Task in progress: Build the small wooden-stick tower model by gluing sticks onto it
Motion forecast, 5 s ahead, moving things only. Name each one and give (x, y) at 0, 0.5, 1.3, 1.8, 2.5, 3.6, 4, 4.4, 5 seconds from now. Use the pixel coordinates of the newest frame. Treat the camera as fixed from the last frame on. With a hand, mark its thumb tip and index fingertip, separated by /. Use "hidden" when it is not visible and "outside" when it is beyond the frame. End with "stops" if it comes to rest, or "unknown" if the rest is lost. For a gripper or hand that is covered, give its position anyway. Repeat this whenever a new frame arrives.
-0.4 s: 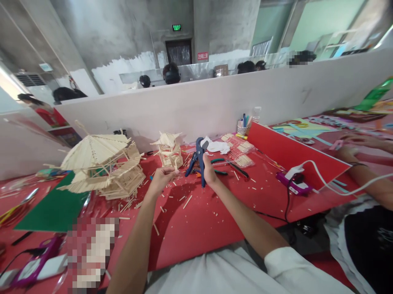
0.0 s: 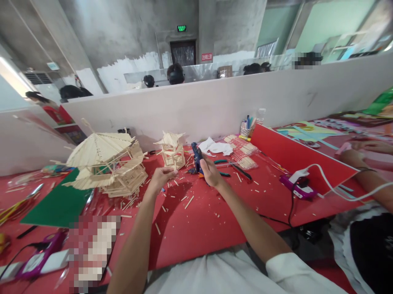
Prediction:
blue cutting pliers: (197, 158) (194, 171) (190, 178) (190, 178) (190, 178) (179, 181) (173, 183) stops
small bunch of wooden sticks: (174, 170) (176, 175) (180, 181) (180, 181) (180, 181) (173, 182) (167, 184) stops
left hand: (179, 172)/(177, 173) (182, 176)/(179, 179) (185, 185)/(182, 186) (184, 185)/(182, 185) (184, 184)/(181, 186) (177, 187)/(173, 186) (171, 188)/(168, 188) stops
right hand: (201, 159)/(193, 160) (194, 173)/(196, 171) (188, 181)/(194, 185) (188, 181)/(191, 183) (187, 180)/(194, 185) (180, 182)/(187, 184) (172, 182)/(183, 188) stops

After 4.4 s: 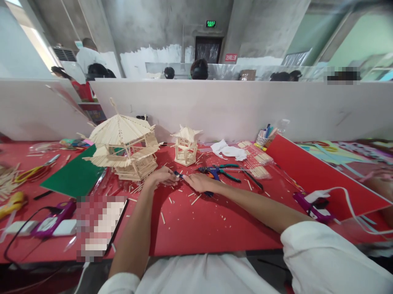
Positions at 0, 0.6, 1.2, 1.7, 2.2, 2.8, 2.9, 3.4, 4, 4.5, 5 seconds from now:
blue cutting pliers: (183, 177) (184, 177) (184, 178) (192, 179) (196, 187) (196, 193) (196, 193) (201, 194) stops
small bunch of wooden sticks: (177, 177) (178, 177) (179, 178) (176, 180) (164, 185) (150, 191) (150, 191) (179, 180) (189, 174) (198, 167) (197, 167)
left hand: (182, 182)/(177, 182) (182, 181)/(178, 181) (182, 181)/(179, 181) (179, 181)/(174, 182) (168, 185)/(167, 186) (149, 196)/(149, 196) (150, 196)/(150, 196) (180, 184)/(179, 188) (183, 175)/(183, 174) unknown
right hand: (183, 177)/(189, 184) (185, 177)/(191, 185) (186, 176)/(192, 185) (190, 180)/(198, 182) (196, 191)/(202, 187) (194, 190)/(202, 183) (193, 190)/(202, 183) (183, 179)/(178, 178) (191, 171)/(190, 173) (198, 167)/(199, 166) (197, 169)/(196, 168)

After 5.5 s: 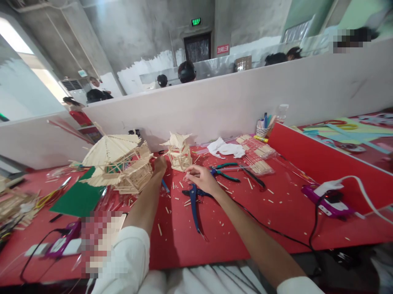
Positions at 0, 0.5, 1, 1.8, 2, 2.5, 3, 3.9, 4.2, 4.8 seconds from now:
left hand: (171, 162)/(168, 158) (169, 166)/(167, 165) (170, 161)/(169, 158) (165, 185)/(169, 185) (164, 167)/(165, 165) (170, 164)/(171, 163) (163, 185)/(163, 185) (185, 177)/(186, 175) stops

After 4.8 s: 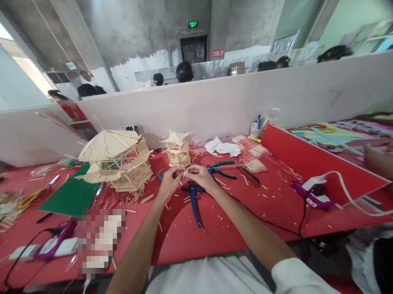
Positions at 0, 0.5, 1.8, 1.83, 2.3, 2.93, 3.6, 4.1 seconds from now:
blue cutting pliers: (193, 197) (193, 197) (193, 197) (193, 197) (207, 203) stops
small bunch of wooden sticks: (185, 173) (187, 174) (189, 189) (189, 189) (197, 188) (187, 178) (185, 179) (186, 174)
left hand: (184, 173)/(186, 171) (179, 175)/(182, 172) (187, 200)/(187, 201) (186, 200)/(187, 201) (178, 188)/(177, 188) (167, 186)/(177, 186) (174, 188)/(176, 187) (184, 176)/(184, 175)
right hand: (185, 174)/(187, 172) (185, 177)/(186, 176) (196, 191)/(194, 195) (197, 191)/(195, 195) (201, 190)/(199, 192) (188, 180)/(185, 179) (184, 181)/(184, 180) (186, 177)/(187, 174)

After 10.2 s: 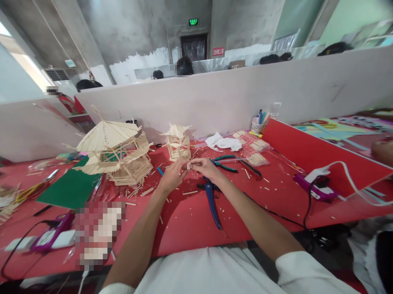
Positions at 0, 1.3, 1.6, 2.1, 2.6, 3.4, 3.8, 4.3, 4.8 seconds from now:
left hand: (187, 170)/(190, 162) (186, 173)/(189, 163) (186, 173)/(188, 162) (185, 169)/(187, 160) (177, 164)/(177, 156) (159, 171)/(160, 170) (159, 172)/(163, 170) (163, 183)/(167, 184) (175, 189)/(178, 190)

